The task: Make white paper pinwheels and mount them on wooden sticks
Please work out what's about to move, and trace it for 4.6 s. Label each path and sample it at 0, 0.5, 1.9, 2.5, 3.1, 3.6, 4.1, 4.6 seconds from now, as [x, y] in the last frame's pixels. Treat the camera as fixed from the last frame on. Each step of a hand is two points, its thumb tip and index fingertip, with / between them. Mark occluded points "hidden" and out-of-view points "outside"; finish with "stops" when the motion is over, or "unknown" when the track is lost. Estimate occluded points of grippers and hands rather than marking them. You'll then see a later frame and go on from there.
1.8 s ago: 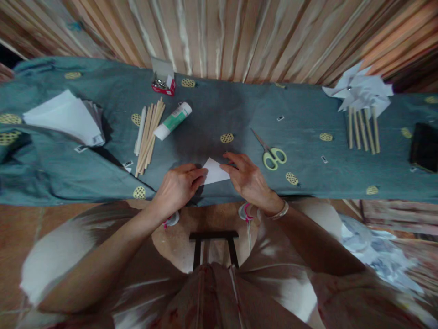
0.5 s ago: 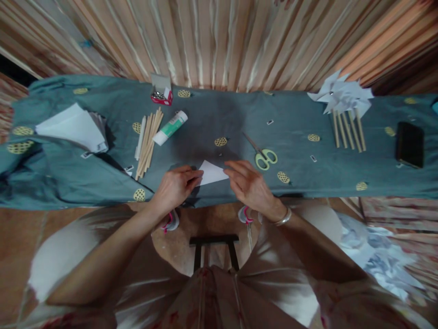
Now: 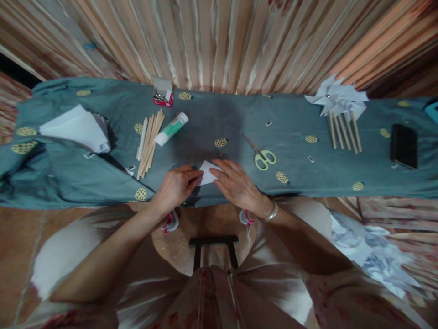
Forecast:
white paper square: [209, 173] [208, 172] [211, 171] [208, 175] [211, 172] [210, 170] [217, 170] [205, 158]
small metal thumbtack: [221, 155] [221, 155] [221, 155] [221, 155] [218, 150] [215, 146] [204, 142] [204, 142]
left hand: [200, 177]/[204, 176] [199, 177]/[203, 175] [204, 183]/[212, 180] [182, 197]/[194, 190] [198, 182]/[196, 167] [200, 180]/[201, 175] [206, 178]/[210, 177] [202, 172]/[205, 170]
right hand: [216, 179]/[208, 172] [215, 178]/[210, 169] [227, 181]/[215, 180] [230, 182]/[219, 181] [228, 161]/[218, 159] [218, 147]/[212, 142] [210, 145]/[200, 135] [200, 174]/[202, 162]

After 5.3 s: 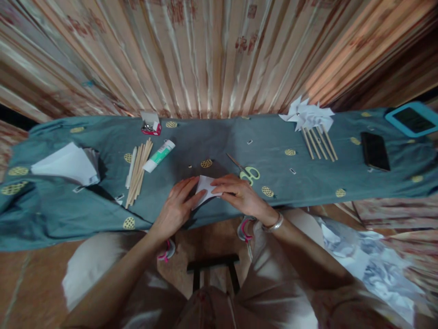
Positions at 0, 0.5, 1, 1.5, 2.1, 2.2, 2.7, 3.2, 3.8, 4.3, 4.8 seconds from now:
white paper square: [205, 189] [203, 198] [213, 203] [214, 199] [212, 194] [214, 194] [213, 192] [213, 191] [214, 191] [215, 191] [213, 195]
left hand: [189, 201]/[206, 191] [188, 202]/[198, 199] [204, 216]/[209, 214] [206, 213]/[212, 210] [205, 201]/[206, 191] [207, 206]/[213, 190] [213, 222]/[218, 201] [213, 221]/[218, 199] [213, 222]/[218, 199] [211, 221]/[217, 201] [188, 226]/[196, 205]
right hand: [216, 193]/[209, 196] [223, 194]/[212, 197] [226, 202]/[218, 200] [226, 211]/[219, 212] [220, 195]/[222, 201] [220, 194]/[222, 199] [220, 192]/[223, 198] [220, 191]/[224, 198] [219, 196]/[222, 196] [220, 197]/[222, 195] [234, 197]/[231, 196]

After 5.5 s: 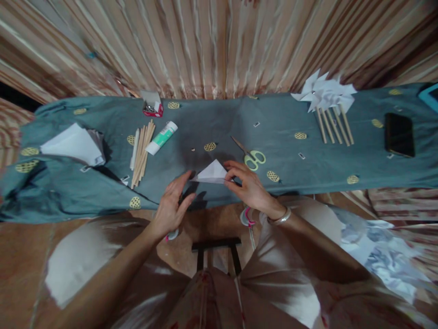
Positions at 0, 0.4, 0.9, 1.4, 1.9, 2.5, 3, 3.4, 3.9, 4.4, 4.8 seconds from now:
white paper square: [213, 173] [202, 170] [203, 164] [203, 166] [200, 162] [195, 154] [176, 139] [178, 138] [184, 142] stops
green-handled scissors: [248, 154] [248, 154] [248, 154] [248, 154] [248, 153] [243, 154] [220, 157] [215, 176] stops
left hand: [194, 195]/[191, 173] [191, 166]/[198, 167] [191, 164]/[198, 176] [204, 174]/[201, 180] [198, 165]/[193, 174] [191, 158]/[188, 165] [172, 145]/[173, 147] [174, 145]/[175, 146] [181, 148]/[181, 149] stops
right hand: [226, 182]/[225, 183] [219, 172]/[216, 176] [216, 169]/[218, 169] [219, 167]/[218, 165] [249, 158]/[248, 152] [244, 161]/[246, 157] [224, 167]/[222, 162] [214, 191]/[209, 182] [214, 187]/[209, 180] stops

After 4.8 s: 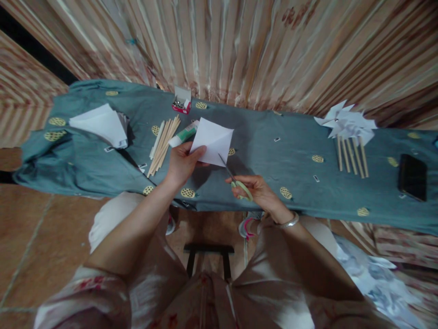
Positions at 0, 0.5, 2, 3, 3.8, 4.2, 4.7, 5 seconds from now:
white paper square: [212, 143] [214, 145] [217, 148] [225, 166] [219, 149] [211, 147] [197, 138] [201, 140]
green-handled scissors: [234, 180] [234, 179] [233, 178] [264, 152] [242, 148] [237, 155] [224, 181] [223, 179]
left hand: [208, 148]/[205, 149] [212, 149]/[207, 152] [215, 152]/[210, 153] [219, 169]/[215, 168] [229, 164]/[226, 165] [219, 156]/[211, 152] [207, 146]/[199, 144] [210, 148]/[202, 147]
right hand: [230, 191]/[225, 184] [229, 190]/[225, 183] [229, 189]/[227, 183] [246, 167]/[250, 153] [225, 155]/[231, 148] [223, 161]/[226, 157] [216, 194]/[218, 193] [214, 191]/[216, 189]

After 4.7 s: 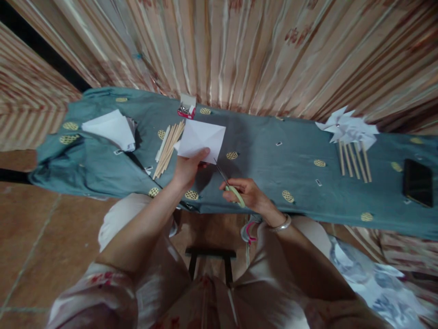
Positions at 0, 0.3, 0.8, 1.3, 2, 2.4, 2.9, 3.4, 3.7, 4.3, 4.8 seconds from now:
white paper square: [202, 142] [205, 144] [207, 145] [207, 145] [209, 146] [211, 148] [213, 150] stops
left hand: [211, 150]/[203, 148] [214, 152]/[206, 151] [215, 153]/[207, 151] [213, 155]/[207, 151] [216, 157]/[208, 151] [218, 158]/[211, 153] [219, 160]/[213, 155] [220, 160]/[214, 156] [220, 161]/[214, 157] [221, 161]/[215, 157] [217, 155]/[212, 156]

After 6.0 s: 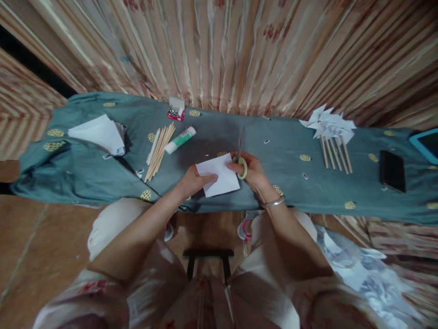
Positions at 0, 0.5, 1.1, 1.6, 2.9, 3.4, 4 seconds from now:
white paper square: [218, 175] [225, 159] [214, 154] [192, 141] [197, 143] stops
green-handled scissors: [240, 156] [247, 144] [240, 146] [226, 162] [218, 173] stops
left hand: [219, 178]/[216, 170] [214, 171]/[209, 179] [213, 155]/[214, 153] [186, 138]/[191, 137] [190, 142]/[195, 139] stops
right hand: [223, 166]/[229, 159] [231, 151]/[236, 148] [224, 147]/[230, 148] [217, 164]/[215, 168] [212, 183]/[211, 184] [210, 186]/[212, 184] [209, 188]/[212, 185]

